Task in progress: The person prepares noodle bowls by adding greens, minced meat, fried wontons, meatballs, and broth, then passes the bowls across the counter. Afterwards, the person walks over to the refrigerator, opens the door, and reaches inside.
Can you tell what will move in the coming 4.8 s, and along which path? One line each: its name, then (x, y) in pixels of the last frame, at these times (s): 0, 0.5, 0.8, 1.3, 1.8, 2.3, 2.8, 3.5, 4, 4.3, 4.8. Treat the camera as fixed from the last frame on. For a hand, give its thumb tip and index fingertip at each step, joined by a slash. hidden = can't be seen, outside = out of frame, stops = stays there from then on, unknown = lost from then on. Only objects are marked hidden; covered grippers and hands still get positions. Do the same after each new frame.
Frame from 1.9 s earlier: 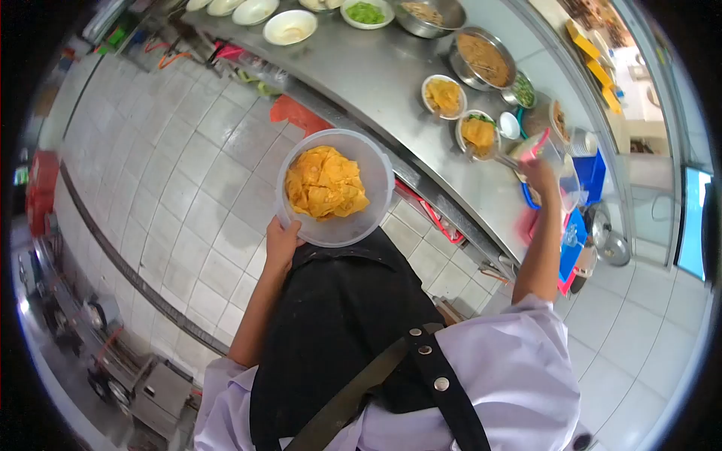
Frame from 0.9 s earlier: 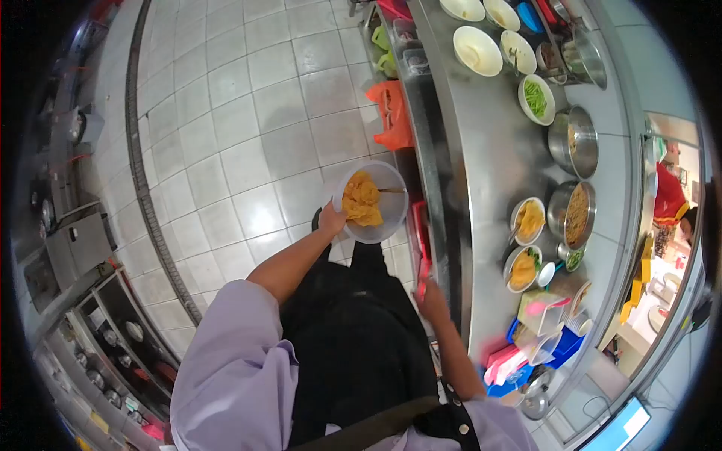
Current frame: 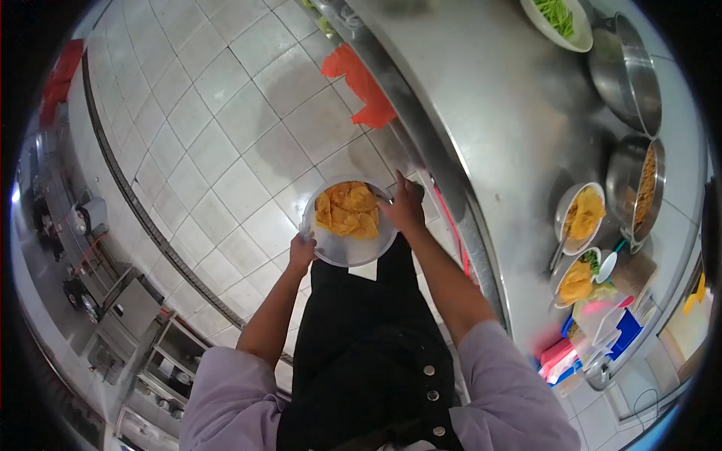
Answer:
clear plastic tub of fried wontons: (350, 221) (362, 201) (396, 161) hidden hidden hidden hidden hidden hidden hidden hidden
metal tongs: (384, 200) (404, 212) (421, 272) (443, 313) (678, 286) hidden hidden hidden (536, 434) (528, 436) (575, 427)
domed steel pot lid with black knob: (597, 363) (597, 363) (597, 363) (597, 363) (597, 363) (597, 363) (597, 363) (597, 363) (597, 363) (598, 365) (595, 396)
left hand: (314, 241)/(310, 228) (330, 212)/(325, 208) (368, 171)/(356, 167) (401, 156)/(401, 153) (374, 241)/(365, 237) (478, 213)/(462, 207) (568, 209)/(538, 209) (566, 363)/(550, 350) (596, 401)/(598, 396) (602, 374)/(606, 372) (600, 407)/(606, 406)
right hand: (384, 195)/(398, 176) (408, 220)/(416, 220) (427, 285)/(431, 277) (455, 334)/(454, 316) (652, 342)/(659, 295) unknown

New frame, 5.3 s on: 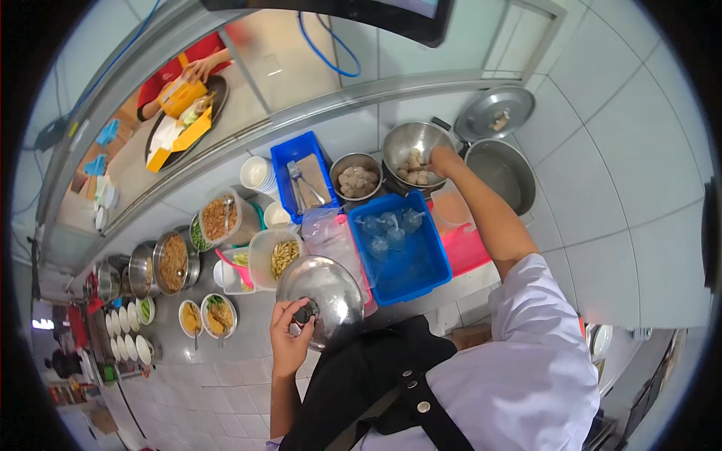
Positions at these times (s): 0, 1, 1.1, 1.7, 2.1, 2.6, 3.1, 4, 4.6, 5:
metal tongs: (422, 166) (218, 322) (219, 320) (317, 207) (359, 173) (343, 156) (210, 313) (426, 159) (424, 147) (367, 211)
domed steel pot lid with black knob: (319, 302) (263, 388) (262, 391) (275, 393) (301, 409) (335, 429) (327, 427) (306, 415) (277, 422) (152, 367)
left hand: (312, 321)/(308, 302) (256, 404)/(246, 393) (255, 406)/(244, 395) (269, 402)/(261, 392) (296, 415)/(288, 407) (339, 432)/(335, 431) (319, 432)/(313, 427) (302, 419)/(301, 415) (272, 431)/(269, 426) (138, 388)/(131, 373)
right hand: (428, 169)/(433, 165) (222, 323)/(226, 319) (224, 321)/(227, 316) (319, 202)/(327, 199) (365, 163)/(368, 162) (351, 155)/(364, 148) (213, 312)/(218, 306) (436, 156)/(443, 147) (436, 146)/(446, 145) (385, 219)/(395, 225)

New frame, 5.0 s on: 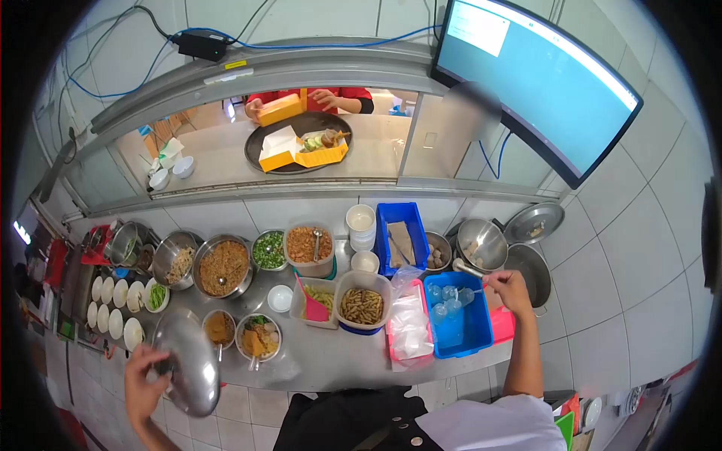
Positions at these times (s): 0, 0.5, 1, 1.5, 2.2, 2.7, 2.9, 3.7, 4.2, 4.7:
metal tongs: (474, 272) (536, 359) (531, 421) (515, 442) (250, 329) (249, 317) (318, 322) (321, 319) hidden hidden
domed steel pot lid with black knob: (186, 361) (418, 294) (481, 242) stops
white noodle bowl with wontons: (220, 328) (220, 328) (220, 328) (220, 328) (220, 328) (220, 328) (220, 328) (227, 328) (232, 329) (202, 336)
meatball: (458, 264) (530, 343) (533, 408) (517, 429) (336, 389) (229, 328) (229, 328) (232, 331) (233, 332) (201, 337)
left hand: (170, 379)/(169, 358) (419, 297)/(433, 277) (498, 237)/(499, 229) (505, 250)/(507, 236) (244, 397)/(244, 403) (206, 350)/(205, 344) (209, 339)/(210, 332) (215, 338)/(216, 330) (215, 339)/(214, 333) (183, 345)/(185, 335)
right hand: (488, 278)/(490, 285) (544, 370)/(539, 375) (540, 429)/(533, 431) (528, 449)/outside (246, 337)/(252, 336) (236, 328)/(244, 331) (302, 340)/(307, 338) (313, 315)/(315, 309) (266, 351)/(281, 350) (267, 345)/(270, 343)

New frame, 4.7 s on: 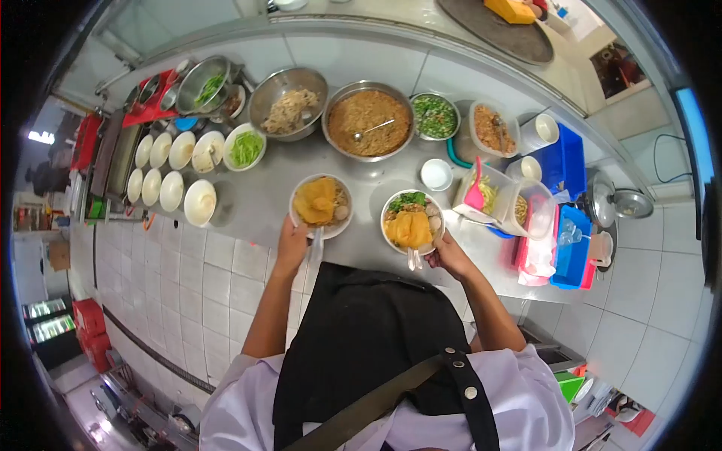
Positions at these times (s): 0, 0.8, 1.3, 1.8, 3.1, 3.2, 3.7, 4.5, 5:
white noodle bowl with wontons: (320, 205) (445, 18) (469, 11) (481, 8) stops
white noodle bowl with wontons and greens: (412, 222) (565, 75) (532, 38) stops
clear plastic broth jug: hidden hidden hidden hidden (606, 250) (607, 254) (645, 267) (457, 67) (437, 60)
meatball: (435, 223) (585, 92) (552, 50) hidden hidden hidden hidden hidden hidden
meatball: (431, 211) (517, 93) (550, 40) hidden hidden hidden hidden hidden hidden
meatball: (341, 212) (478, 31) (497, 20) hidden hidden hidden hidden hidden hidden
left hand: (305, 221)/(306, 206) (443, 18)/(447, 25) (479, 6)/(477, 7) (478, 11)/(480, 14) (477, 302)/(467, 303) (468, 302)/(459, 301) (383, 284)/(375, 279) (296, 230)/(288, 239) (327, 2)/outside
right hand: (433, 233)/(428, 229) (583, 101)/(575, 103) (549, 52)/(540, 55) (578, 105)/(573, 94) (609, 261)/(603, 258) (610, 265)/(604, 261) (649, 284)/(642, 285) (505, 80)/(497, 91) (474, 68)/(458, 76)

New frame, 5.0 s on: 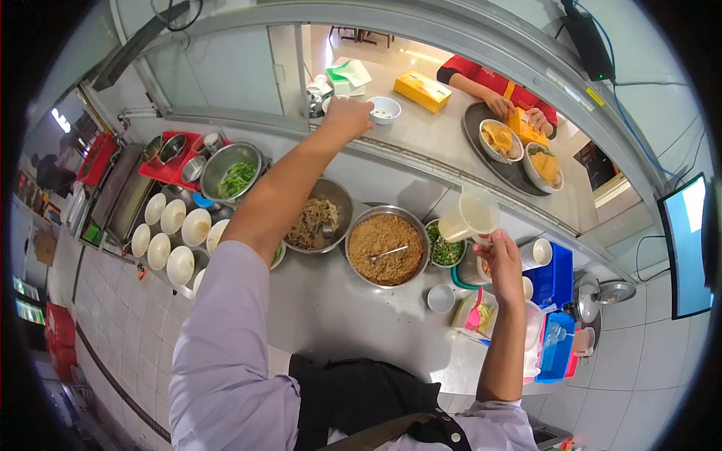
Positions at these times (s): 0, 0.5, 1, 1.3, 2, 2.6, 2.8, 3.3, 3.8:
clear plastic broth jug: (467, 218) (485, 220) (481, 180) (472, 171) (469, 165) (476, 163) stops
small white soup bowl: (347, 107) (403, 115) (418, 121) stops
left hand: (371, 126)/(370, 109) (432, 141)/(425, 130) (396, 195)/(393, 174) (314, 323)/(311, 311) (295, 333)/(289, 323) stops
right hand: (498, 232)/(483, 236) (508, 233)/(496, 239) (506, 173)/(497, 186) (497, 154)/(492, 169) (490, 138)/(487, 154) (493, 134)/(494, 150) stops

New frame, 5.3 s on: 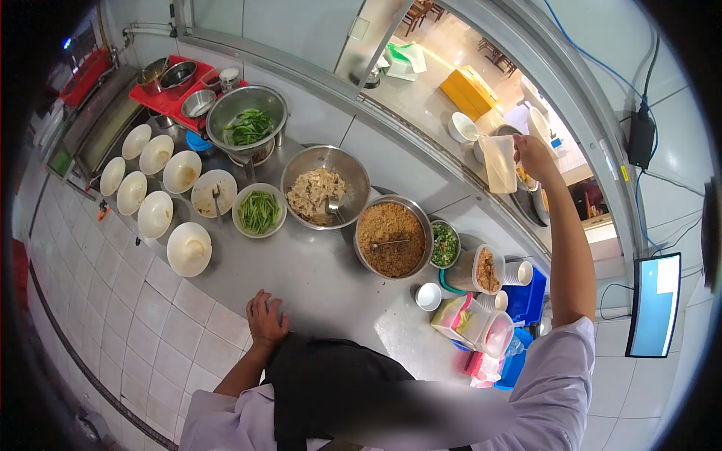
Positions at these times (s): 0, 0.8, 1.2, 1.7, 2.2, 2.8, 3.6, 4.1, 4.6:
clear plastic broth jug: (499, 163) (500, 160) (497, 164) (513, 344) (530, 407) (534, 396) (529, 376) stops
left hand: (284, 313)/(278, 302) (283, 314)/(278, 302) (285, 315)/(280, 303) (510, 278)/(499, 284) (659, 303)/(674, 293) (561, 351)/(572, 349) (385, 391)/(384, 386) (271, 436)/(264, 436) (309, 449)/outside
right hand: (516, 133)/(516, 148) (517, 129)/(518, 143) (524, 153)/(515, 168) (526, 361)/(514, 364) (529, 420)/(523, 422) (528, 408)/(524, 407) (529, 384)/(525, 381) (526, 384)/(520, 381) (522, 396)/(514, 397)

